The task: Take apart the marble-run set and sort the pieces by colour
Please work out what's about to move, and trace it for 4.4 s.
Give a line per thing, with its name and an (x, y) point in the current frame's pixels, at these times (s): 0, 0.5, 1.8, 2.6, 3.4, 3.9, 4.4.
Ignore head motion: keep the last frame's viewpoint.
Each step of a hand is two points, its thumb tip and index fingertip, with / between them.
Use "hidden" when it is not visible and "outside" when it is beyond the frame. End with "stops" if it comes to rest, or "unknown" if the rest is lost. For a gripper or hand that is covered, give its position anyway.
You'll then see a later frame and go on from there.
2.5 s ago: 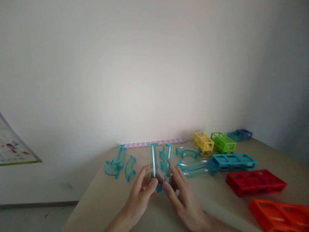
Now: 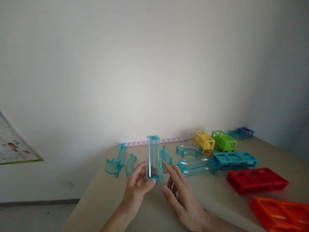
clear blue curved half-tube: (130, 165) (130, 165) (136, 159) (164, 186) (165, 186) (164, 188) (166, 196)
clear blue curved half-tube: (113, 167) (113, 167) (113, 167) (115, 170) (135, 182) (143, 203) (146, 183)
left hand: (154, 179)/(151, 164) (150, 175)/(149, 166) (138, 171)/(135, 175) (114, 177)/(116, 178) (136, 168)/(138, 169) (149, 174)/(151, 178) (149, 183)/(145, 189)
right hand: (166, 187)/(164, 164) (162, 192)/(154, 179) (164, 191)/(165, 165) (162, 190)/(161, 178) (162, 190)/(160, 178) (160, 195)/(158, 183) (160, 189)/(159, 192)

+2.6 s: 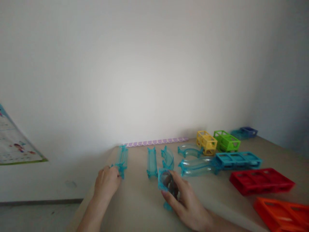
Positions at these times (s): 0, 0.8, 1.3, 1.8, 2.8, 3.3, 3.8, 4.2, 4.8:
clear blue curved half-tube: (166, 187) (167, 187) (166, 189) (168, 196) (157, 205) (154, 195) (155, 198) (157, 200) (157, 202)
clear blue curved half-tube: (117, 170) (138, 182) (146, 203) (148, 183) (147, 206) (148, 197) (150, 200) (152, 203) (152, 204)
left hand: (117, 177)/(118, 178) (138, 168)/(140, 169) (151, 174)/(153, 178) (151, 183)/(147, 189) (153, 177)/(152, 183) (145, 169)/(144, 174) (148, 171)/(148, 175) (146, 170)/(141, 180) (146, 171)/(141, 182)
right hand: (164, 191)/(163, 178) (164, 191)/(161, 179) (163, 196)/(160, 184) (162, 190)/(161, 192) (169, 207)/(152, 190) (161, 226)/(160, 176) (164, 223)/(157, 179) (165, 213)/(158, 178) (166, 215)/(159, 179)

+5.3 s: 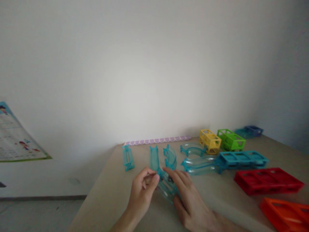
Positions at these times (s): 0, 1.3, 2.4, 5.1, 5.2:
clear blue curved half-tube: (168, 186) (206, 190) stops
clear blue curved half-tube: (166, 189) (206, 194) stops
clear blue straight tube: (128, 158) (128, 156) (167, 167) (160, 198) (160, 198)
clear blue straight half-tube: hidden hidden (182, 174) (160, 195) (160, 195)
purple and white snake puzzle: (157, 140) (157, 140) (157, 140) (135, 136) (140, 143)
left hand: (158, 175)/(157, 179) (132, 163)/(130, 158) (167, 202)/(168, 198) (116, 153)/(114, 150) (110, 164)/(109, 159)
right hand: (178, 196)/(164, 171) (176, 186)/(174, 187) (180, 186)/(185, 162) unknown

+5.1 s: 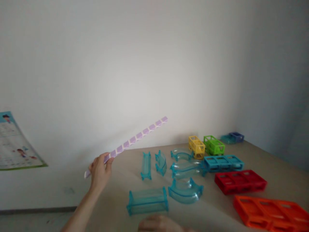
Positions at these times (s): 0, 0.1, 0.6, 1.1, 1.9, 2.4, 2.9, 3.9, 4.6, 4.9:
purple and white snake puzzle: (129, 143) (132, 150) outside outside outside outside (174, 204) (197, 129) (194, 120) (201, 129)
left hand: (111, 159)/(109, 156) (104, 169)/(103, 164) outside outside/(112, 227) outside outside (103, 153)/(104, 143) (145, 151)/(148, 155) (149, 144)/(153, 153) (151, 140)/(156, 147)

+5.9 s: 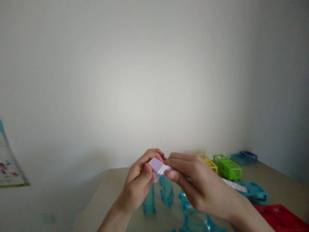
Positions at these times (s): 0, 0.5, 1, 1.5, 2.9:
purple and white snake puzzle: (193, 174) (225, 188) (229, 184) (216, 162) (162, 169)
left hand: (149, 162)/(162, 163) (155, 159)/(161, 162) (158, 172)/(165, 169) (155, 180)/(164, 180) (146, 160)/(155, 159)
right hand: (167, 173)/(171, 183) (168, 168)/(164, 172) (171, 177)/(168, 184) (181, 183)/(176, 187) (163, 169)/(170, 185)

